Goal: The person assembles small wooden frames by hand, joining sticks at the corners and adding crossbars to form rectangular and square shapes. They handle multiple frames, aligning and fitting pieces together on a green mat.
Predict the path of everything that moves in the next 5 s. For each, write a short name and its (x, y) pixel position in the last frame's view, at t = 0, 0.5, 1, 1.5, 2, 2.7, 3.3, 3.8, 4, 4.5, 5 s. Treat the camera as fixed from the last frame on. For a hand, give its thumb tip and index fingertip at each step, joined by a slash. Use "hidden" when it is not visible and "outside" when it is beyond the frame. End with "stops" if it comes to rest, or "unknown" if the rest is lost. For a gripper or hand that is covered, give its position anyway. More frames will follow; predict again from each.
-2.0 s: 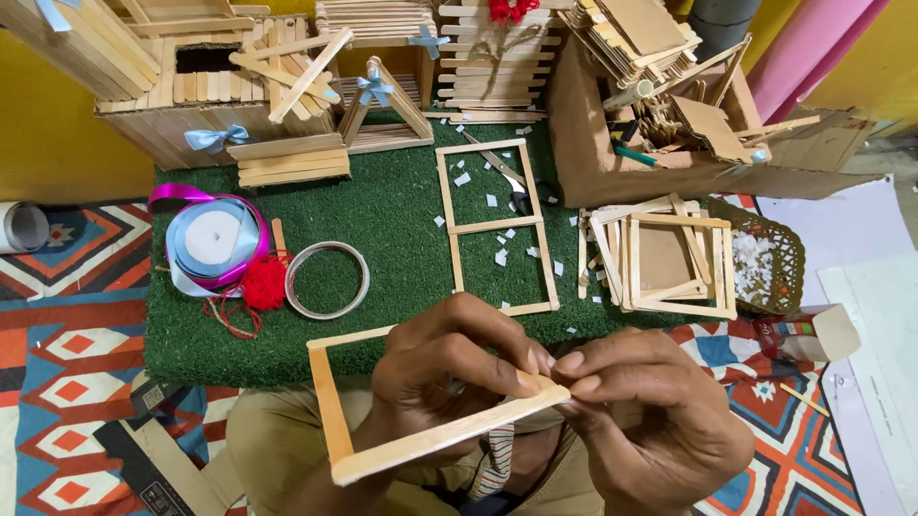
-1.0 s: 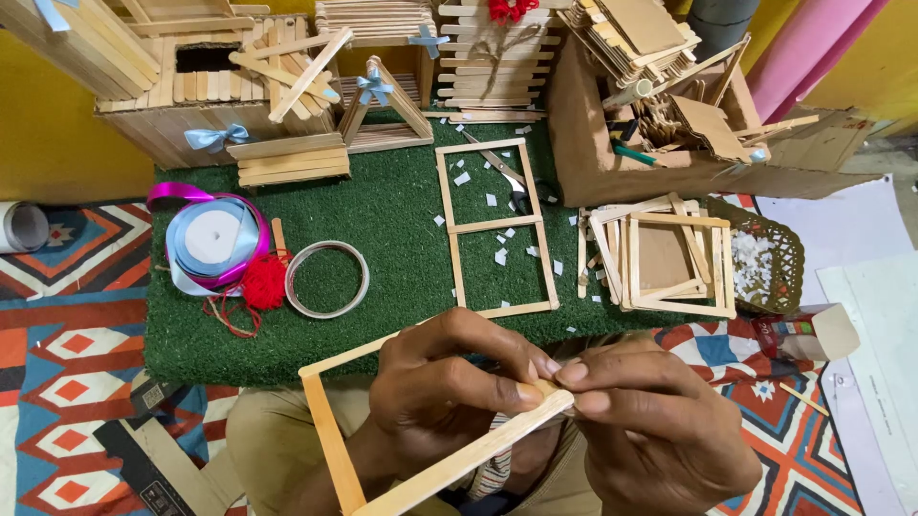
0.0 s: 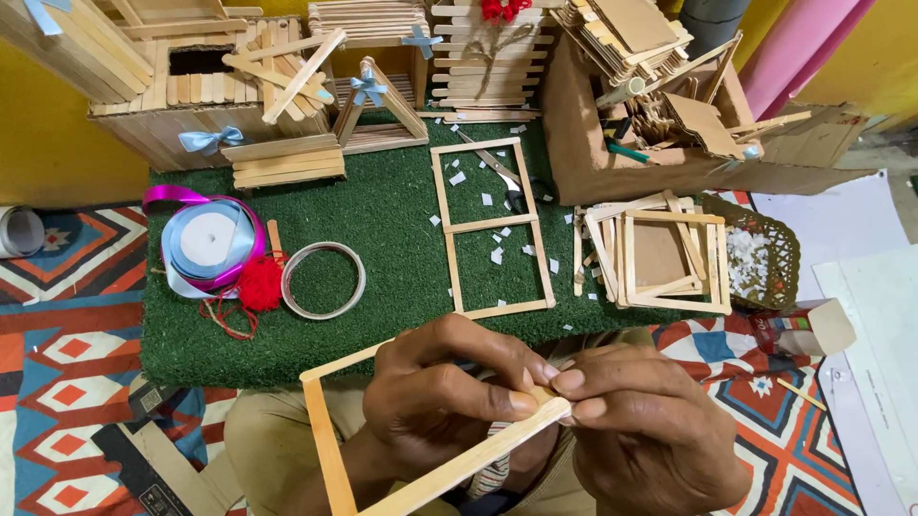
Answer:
square popsicle-stick frame: (427, 416) (430, 413) (430, 415) (428, 415) (426, 397) (418, 394) (415, 385) (427, 325) (411, 281) (369, 248) (384, 259)
left hand: (534, 427)/(520, 413) (540, 428)/(519, 412) (542, 432)/(522, 418) (539, 435)/(519, 421) (563, 422)/(523, 389) (539, 418)/(517, 382) (542, 388)/(512, 369) (526, 354)/(501, 322) (512, 318)/(506, 298) (415, 299)/(437, 263) (414, 301)/(428, 262)
right hand: (564, 400)/(594, 408) (571, 388)/(595, 404) (568, 398)/(599, 414) (568, 397)/(594, 411) (556, 386)/(592, 388) (560, 378)/(594, 383) (535, 384)/(569, 387) (541, 403)/(576, 400) (557, 335)/(580, 339) (552, 357)/(539, 348) (521, 304)/(532, 271)

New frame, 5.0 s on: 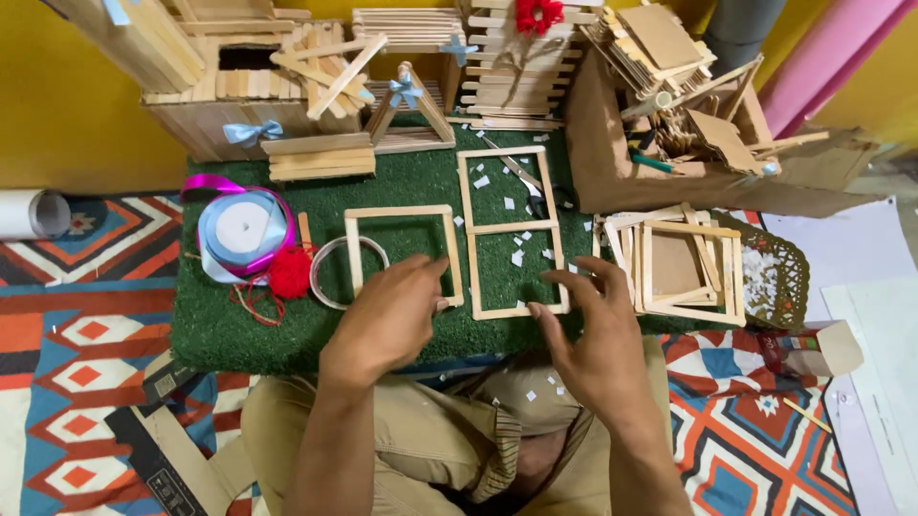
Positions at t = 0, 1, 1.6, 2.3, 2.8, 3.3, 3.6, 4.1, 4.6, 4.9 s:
square popsicle-stick frame: (403, 258) (423, 247) (408, 236) (410, 230) (410, 230) (410, 229) (410, 229) (409, 229) (406, 225) (418, 229)
rectangular stick frame with crossbar: (512, 226) (536, 191) (530, 166) (522, 162) (520, 161) (517, 160) (518, 162) (523, 164) (528, 151) (546, 161)
left hand: (430, 300)/(445, 263) (446, 299)/(465, 243) (441, 280)/(448, 201) (447, 279)/(451, 198) (441, 278)/(451, 195) (442, 278)/(453, 196) (442, 279)/(452, 194) (461, 269)/(454, 194) (467, 263)/(451, 187) (476, 263)/(466, 192)
right hand: (535, 307)/(547, 275) (590, 265)/(591, 240) (582, 234)/(565, 228) (584, 237)/(567, 237) (583, 236)/(565, 236) (582, 238)/(565, 238) (581, 238)/(564, 240) (580, 239)/(563, 240) (487, 276)/(502, 251) (492, 267)/(497, 257)

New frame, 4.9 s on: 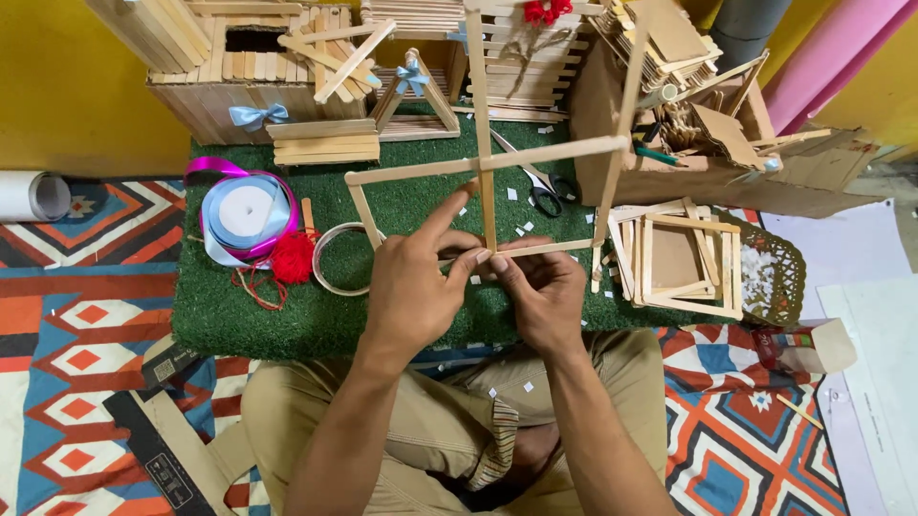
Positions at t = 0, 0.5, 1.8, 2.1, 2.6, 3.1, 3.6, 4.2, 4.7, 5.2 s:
square popsicle-stick frame: (423, 219) (438, 232) (449, 239) (451, 240) (442, 243) (440, 245) (418, 261) (416, 254) stops
rectangular stick frame with crossbar: (552, 153) (586, 203) (590, 298) (598, 295) (593, 272) (586, 258) (543, 188) (530, 177) (507, 151) (512, 151)
left hand: (480, 254)/(471, 184) (494, 228)/(464, 222) (526, 259)/(512, 226) (521, 261)/(514, 231) (511, 247)/(505, 229) (506, 244)/(500, 223) (466, 218)/(454, 190) (457, 207)/(446, 173) (465, 210)/(424, 159) (467, 210)/(430, 158)
right hand: (494, 260)/(500, 251) (504, 266)/(513, 264) (524, 270)/(529, 281) (513, 267)/(521, 274) (508, 276)/(521, 275) (502, 279)/(513, 278) (490, 299)/(487, 283) (496, 280)/(490, 275) (517, 276)/(489, 271) (494, 275)/(487, 272)

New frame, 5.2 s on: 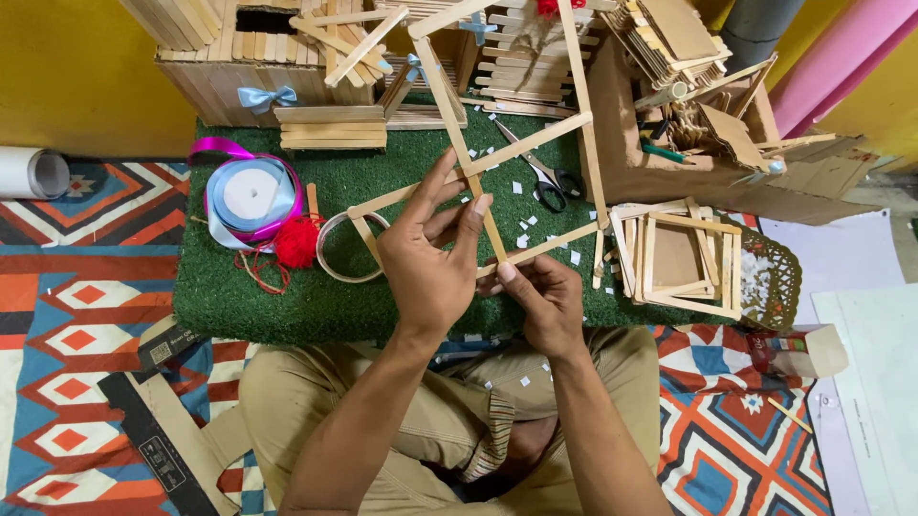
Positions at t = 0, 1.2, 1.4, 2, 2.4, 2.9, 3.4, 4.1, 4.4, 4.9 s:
square popsicle-stick frame: (426, 239) (417, 255) (426, 256) (418, 247) (480, 226) (498, 237) (509, 232) (517, 247) (516, 265) (523, 264)
rectangular stick frame with crossbar: (528, 143) (529, 209) (549, 230) (517, 228) (420, 324) (423, 320) (429, 321) (449, 306) (460, 283) (487, 207)
left hand: (483, 200)/(449, 146) (457, 237)/(378, 150) (469, 276)/(421, 155) (445, 234)/(394, 168) (426, 260)/(385, 166) (434, 262)/(399, 171) (447, 251)/(419, 176) (456, 257)/(427, 172) (454, 266)/(420, 177) (456, 250)/(410, 154)
right hand: (502, 268)/(494, 265) (498, 270)/(498, 258) (504, 266)/(503, 252) (496, 281)/(503, 258) (535, 283)/(546, 277) (551, 287)/(571, 276) (566, 289)/(621, 248) (580, 277)/(590, 282) (577, 274)/(589, 281) (576, 274)/(581, 267)

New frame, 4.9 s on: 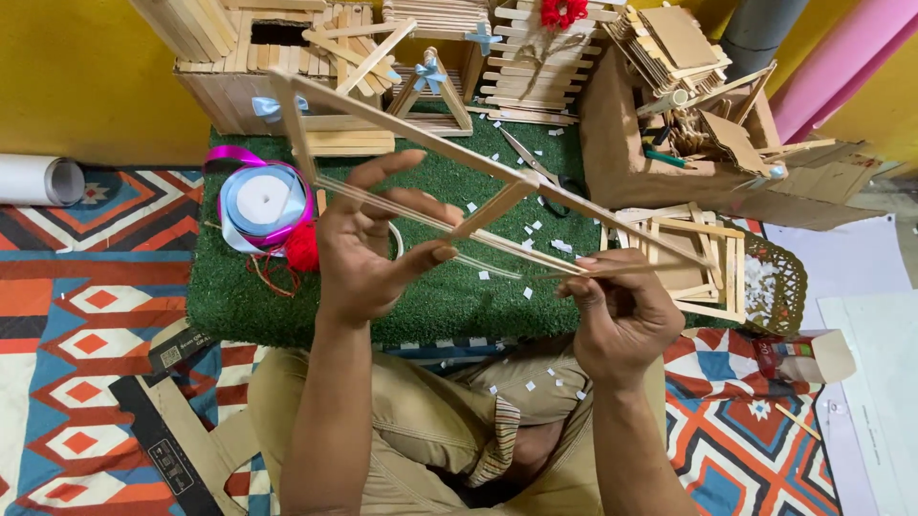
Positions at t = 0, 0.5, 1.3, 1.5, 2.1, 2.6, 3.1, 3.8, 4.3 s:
square popsicle-stick frame: (525, 264) (550, 196) (612, 180) (582, 183) (515, 201) (552, 178) (532, 173) stops
rectangular stick frame with crossbar: (491, 209) (458, 277) (495, 262) (499, 284) (487, 298) (495, 274) (498, 253) stops
left hand: (460, 251)/(417, 160) (411, 225)/(383, 117) (388, 182)/(372, 119) (351, 189)/(350, 134) (461, 257)/(457, 208) (495, 259)/(501, 195) (465, 217)/(433, 142) (434, 210)/(426, 171) (484, 223)/(476, 187)
right hand: (577, 275)/(582, 268) (588, 265)/(594, 268) (628, 269)/(663, 234) (628, 258)/(658, 217) (570, 239)/(592, 219) (605, 234)/(630, 214) (618, 220)/(649, 188) (726, 298)/(742, 291) (748, 300)/(754, 298)

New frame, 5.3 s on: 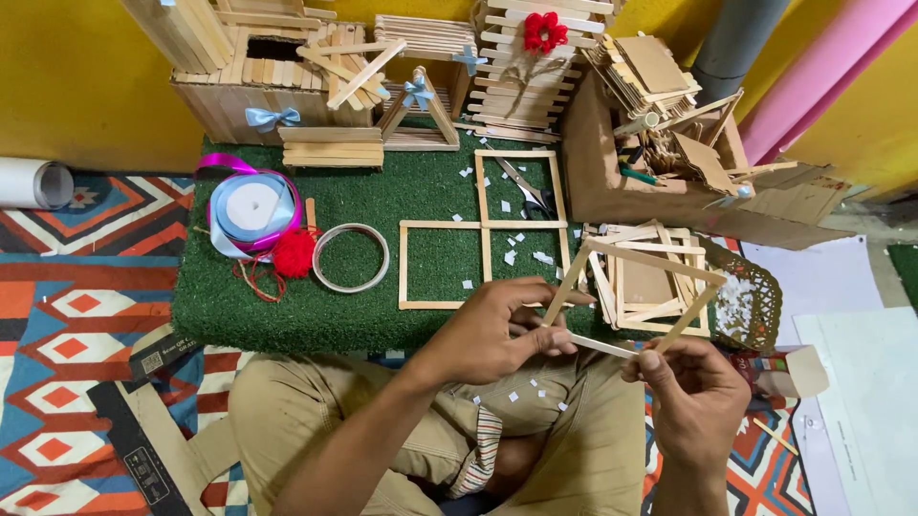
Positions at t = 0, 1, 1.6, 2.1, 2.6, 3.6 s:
square popsicle-stick frame: (633, 301) (600, 259) (460, 185) (437, 180) (437, 187) (439, 187)
left hand: (569, 340)/(587, 305) (524, 291)/(521, 259) (410, 234)/(400, 203) (391, 215)/(389, 200) (391, 222)/(392, 208) (396, 227)/(397, 209)
right hand: (646, 357)/(656, 347) (628, 330)/(618, 330) (511, 235)/(508, 247) (487, 221)/(488, 231) stops

